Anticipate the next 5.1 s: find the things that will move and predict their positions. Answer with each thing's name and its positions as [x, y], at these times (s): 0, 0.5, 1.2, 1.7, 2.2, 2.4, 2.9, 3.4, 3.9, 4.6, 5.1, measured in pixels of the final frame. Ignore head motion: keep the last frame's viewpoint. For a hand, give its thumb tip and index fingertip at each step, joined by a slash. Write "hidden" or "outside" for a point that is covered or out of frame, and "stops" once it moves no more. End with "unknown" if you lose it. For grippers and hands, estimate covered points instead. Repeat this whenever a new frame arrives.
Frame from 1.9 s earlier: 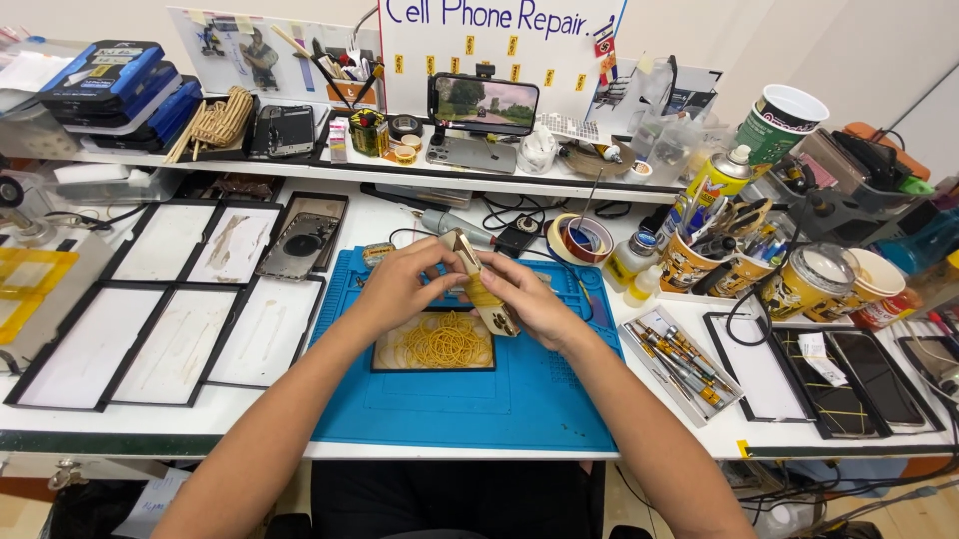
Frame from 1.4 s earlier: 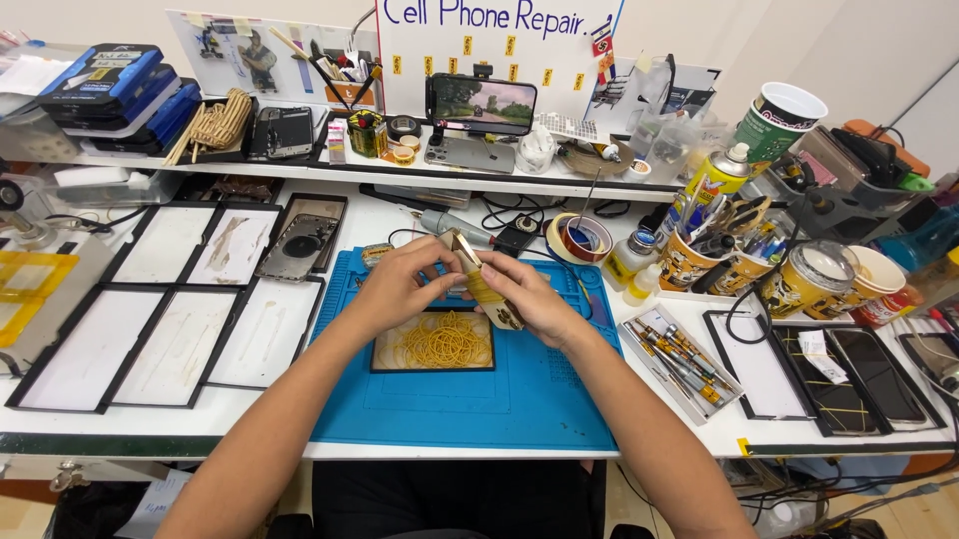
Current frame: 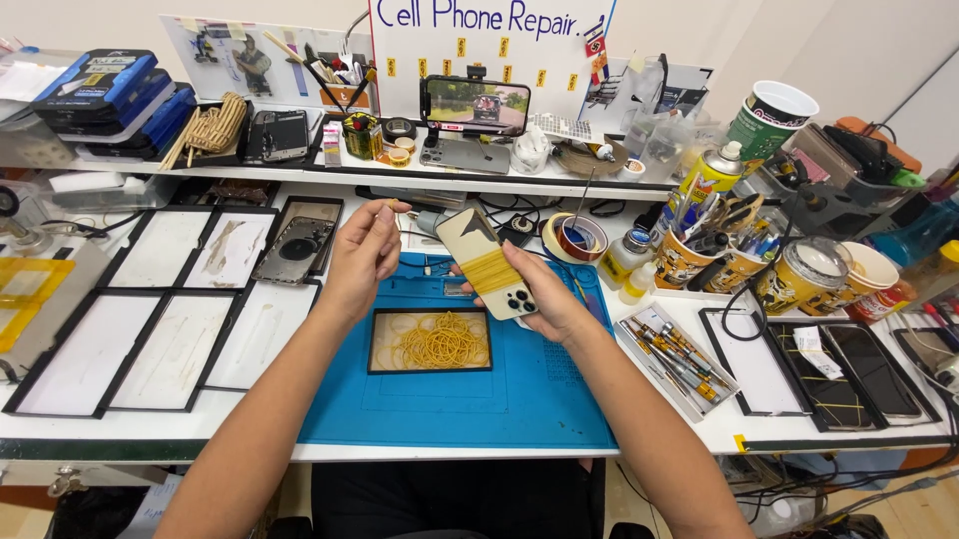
gold smartphone wrapped in rubber bands: [485, 266] [501, 255] [499, 265] [498, 250] [507, 237] [475, 245] [473, 266] [472, 250] [471, 249] [499, 247] [478, 260]
yellow rubber band: [396, 208] [461, 325] hidden hidden hidden hidden hidden hidden hidden hidden hidden
left hand: [386, 209]/[408, 207] [463, 319]/[474, 323] [469, 249]/[463, 240] [513, 310]/[522, 261] [461, 253]/[486, 239] [417, 232]/[452, 210] [417, 234]/[434, 191] [465, 252]/[465, 240] [458, 252]/[462, 251] [469, 254]/[465, 244] [463, 258]/[467, 256]
right hand: [502, 242]/[471, 247] [513, 229]/[487, 239] [509, 236]/[481, 246] [532, 226]/[485, 228] [537, 224]/[522, 220] [507, 244]/[501, 241] [469, 271]/[461, 240] [480, 256]/[470, 234] [482, 260]/[466, 231] [508, 237]/[497, 228] [474, 280]/[469, 228]

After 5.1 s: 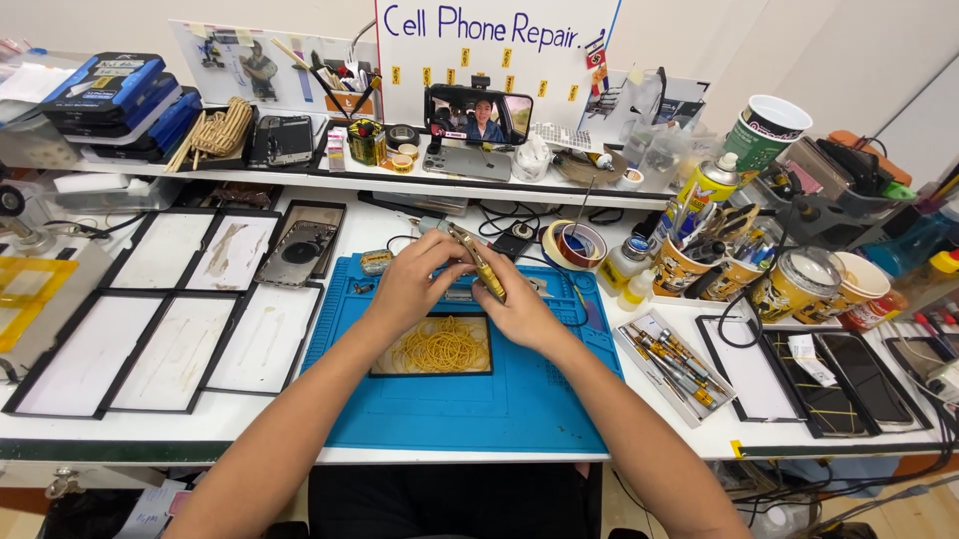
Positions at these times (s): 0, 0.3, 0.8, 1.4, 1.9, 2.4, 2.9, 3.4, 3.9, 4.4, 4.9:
gold smartphone wrapped in rubber bands: [481, 265] [486, 263] [487, 268] [506, 254] [506, 254] [478, 274] [480, 269] [486, 269] [476, 271] [509, 254] [506, 257]
yellow rubber band: hidden hidden [461, 256] [468, 290] [463, 315] hidden hidden hidden hidden hidden hidden
yellow rubber band: hidden hidden hidden hidden hidden hidden hidden hidden [426, 222] [432, 239] [449, 259]
left hand: [466, 262]/[470, 261] [472, 266]/[476, 263] [462, 253]/[470, 248] [468, 285]/[472, 296] [460, 311]/[456, 314] [465, 269]/[464, 256] [462, 266]/[466, 266] [475, 281]/[486, 262] [415, 220]/[429, 203] [446, 247]/[444, 225] [453, 257]/[453, 247]
right hand: [477, 284]/[472, 234] [482, 277]/[475, 235] [493, 284]/[473, 234] [490, 259]/[489, 242] [486, 263]/[481, 247] [465, 304]/[463, 251] [471, 294]/[469, 255] [484, 279]/[470, 240] [468, 292]/[458, 273] [495, 259]/[490, 248] [493, 267]/[488, 249]

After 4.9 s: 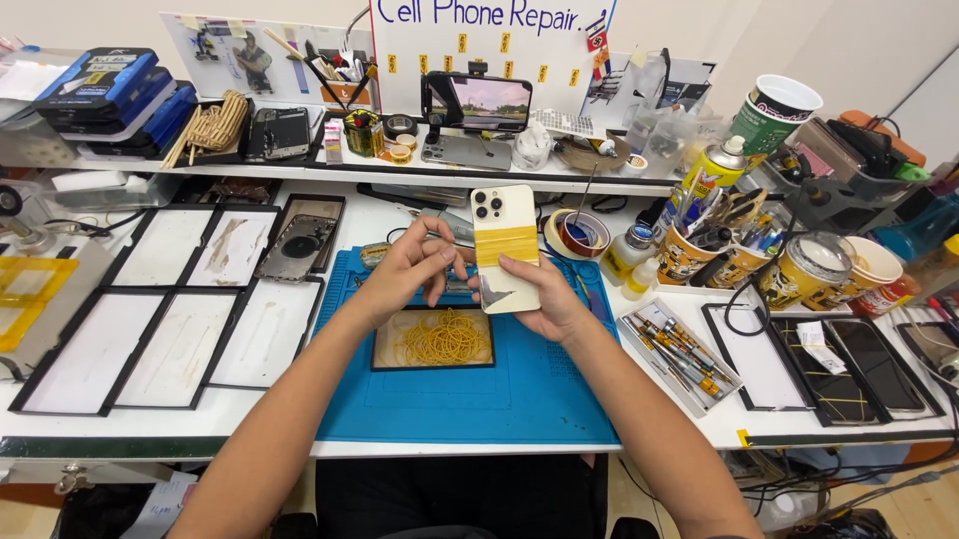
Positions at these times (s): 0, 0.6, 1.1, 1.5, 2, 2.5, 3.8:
gold smartphone wrapped in rubber bands: [506, 249] [513, 241] [501, 249] [476, 273] [477, 269] [484, 262] [503, 245]
yellow rubber band: [448, 252] [459, 295] hidden hidden hidden hidden hidden
left hand: [452, 250]/[452, 239] [460, 294]/[465, 292] [456, 291]/[460, 284] [465, 260]/[461, 256] [462, 261]/[460, 262] [466, 269]/[467, 260] [467, 318]/[468, 315]
right hand: [493, 259]/[488, 241] [499, 245]/[499, 234] [485, 253]/[480, 244] [459, 304]/[455, 260] [464, 299]/[460, 257] [478, 273]/[470, 243] [491, 256]/[489, 243]

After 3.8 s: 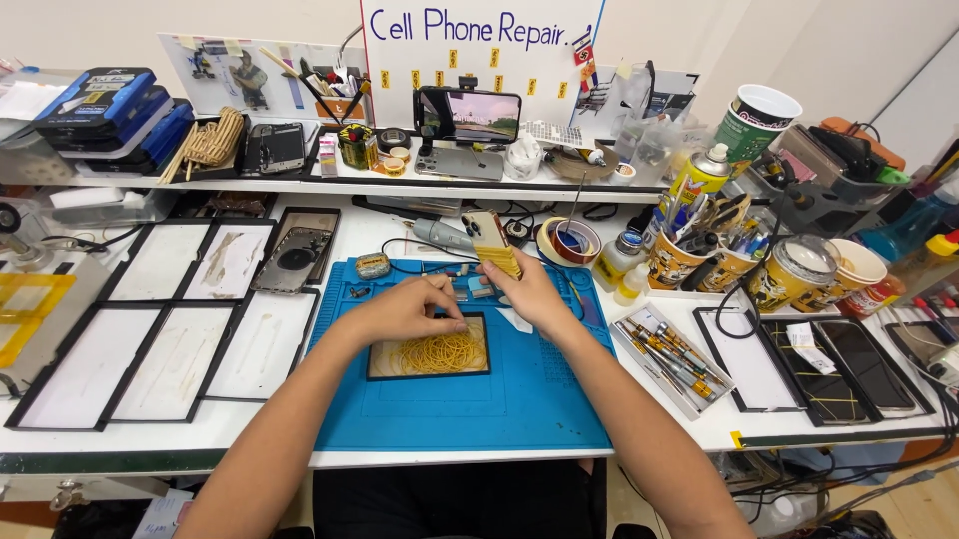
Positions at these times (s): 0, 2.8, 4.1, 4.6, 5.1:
gold smartphone wrapped in rubber bands: [496, 255] [474, 259] [501, 256] [475, 247] [482, 253]
right hand: [484, 265]/[482, 253] [481, 265]/[483, 243] [490, 283]/[521, 215] [479, 273]/[493, 215] [482, 281]/[502, 218]

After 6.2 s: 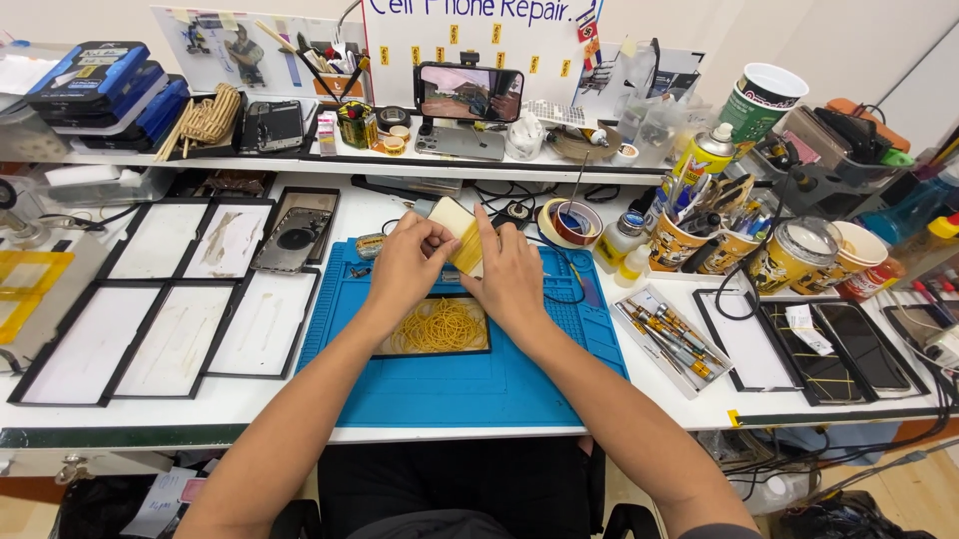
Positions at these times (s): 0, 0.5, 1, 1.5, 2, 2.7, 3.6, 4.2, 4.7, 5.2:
gold smartphone wrapped in rubber bands: [465, 243] [477, 234] [464, 260] [525, 215] [498, 230] [469, 245] [477, 238] [462, 261] [533, 209] [503, 224]
yellow rubber band: hidden [461, 239] [408, 212] [464, 275] hidden hidden hidden hidden hidden hidden
yellow rubber band: hidden hidden hidden hidden hidden hidden [461, 241] [417, 213] [434, 234] [453, 301]
left hand: [456, 243]/[450, 245] [462, 238]/[462, 240] [401, 201]/[402, 204] [462, 270]/[464, 272] [459, 261]/[458, 257] [463, 249]/[456, 243] [464, 241]/[463, 241] [411, 206]/[410, 211] [437, 228]/[438, 230] [450, 298]/[456, 295]
right hand: [469, 272]/[479, 206] [477, 263]/[498, 194] [475, 292]/[462, 219] [495, 235]/[537, 196] [475, 259]/[508, 203] [457, 280]/[489, 216] [466, 270]/[498, 203] [460, 296]/[465, 220] [502, 230]/[547, 192] [481, 253]/[521, 201]

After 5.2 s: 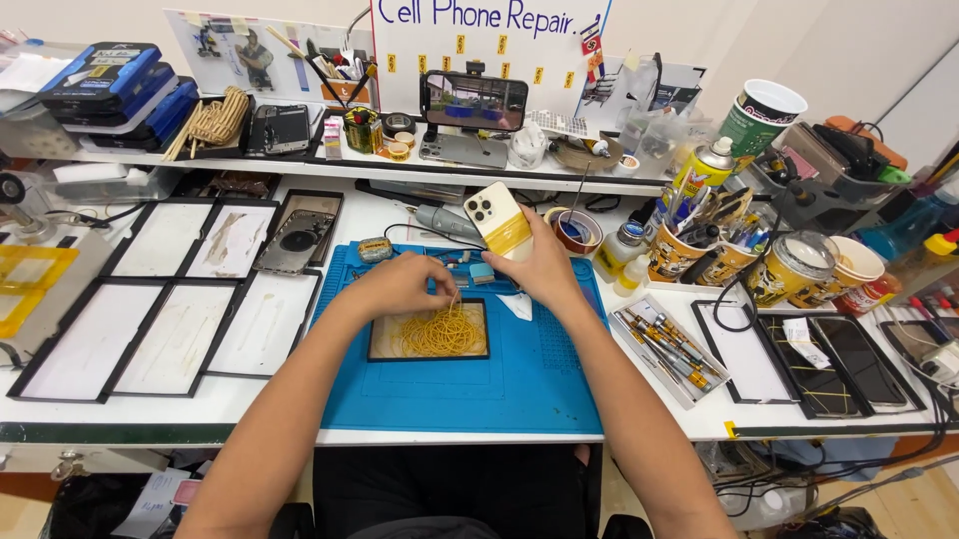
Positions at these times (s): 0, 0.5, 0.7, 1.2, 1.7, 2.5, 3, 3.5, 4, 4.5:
gold smartphone wrapped in rubber bands: [503, 229] [497, 234] [498, 234] [498, 235] [488, 241] [469, 247] [470, 244] [472, 244] [473, 244] [469, 252]
left hand: [450, 301]/[455, 298] [451, 285]/[455, 279] [452, 316]/[451, 306] [454, 312]/[454, 308] [461, 261]/[462, 248] [455, 248]/[452, 241] [455, 243]/[452, 240] [454, 244]/[451, 240] [456, 241]/[453, 240] [459, 251]/[464, 236]
right hand: [481, 257]/[522, 206] [477, 263]/[513, 209] [478, 264]/[514, 209] [478, 263]/[515, 207] [468, 276]/[502, 215] [469, 259]/[473, 242] [471, 257]/[477, 236] [470, 260]/[474, 237] [475, 258]/[477, 227] [473, 267]/[465, 220]

